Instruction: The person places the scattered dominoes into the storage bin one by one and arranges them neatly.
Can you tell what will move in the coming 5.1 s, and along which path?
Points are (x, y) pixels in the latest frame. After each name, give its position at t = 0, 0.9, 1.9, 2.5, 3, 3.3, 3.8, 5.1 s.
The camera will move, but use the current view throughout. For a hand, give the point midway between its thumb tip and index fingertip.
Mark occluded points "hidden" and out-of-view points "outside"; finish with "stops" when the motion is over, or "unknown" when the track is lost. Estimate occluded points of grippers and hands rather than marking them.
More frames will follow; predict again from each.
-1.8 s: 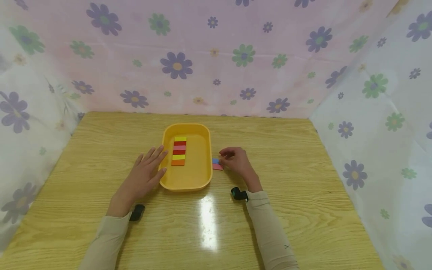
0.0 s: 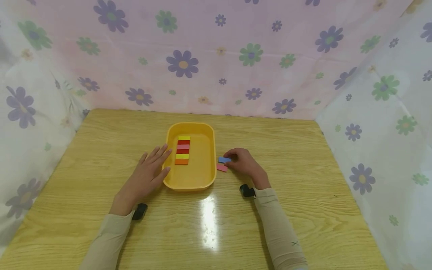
blue domino: (224, 160) (227, 161) (224, 153) (215, 153) (202, 156) (196, 155) (186, 156) (182, 168)
right hand: (220, 161) (223, 161) (222, 150) (215, 150) (202, 154) (196, 153) (186, 153) (183, 164)

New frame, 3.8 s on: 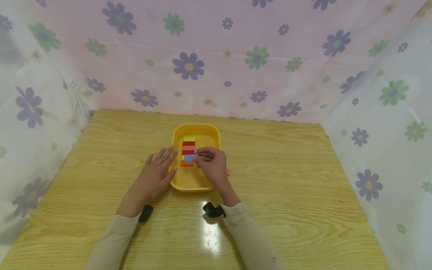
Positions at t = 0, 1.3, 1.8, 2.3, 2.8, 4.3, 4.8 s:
blue domino: (191, 157) (186, 169) stops
right hand: (190, 155) (187, 165) (187, 165) (188, 164) (189, 162) (226, 152) (222, 165)

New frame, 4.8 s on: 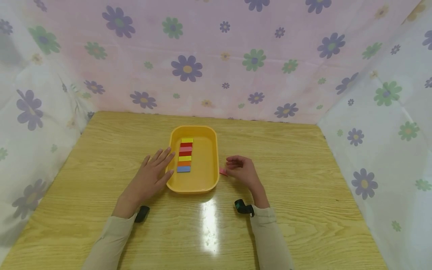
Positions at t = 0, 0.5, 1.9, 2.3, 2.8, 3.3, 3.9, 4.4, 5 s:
pink domino: (223, 172) (225, 170) (228, 169) (228, 167) (231, 165) (230, 164) (224, 163) (206, 164) (191, 163)
right hand: (221, 165) (219, 170) (224, 170) (226, 166) (227, 162) (228, 161) (224, 161) (205, 163) (188, 161)

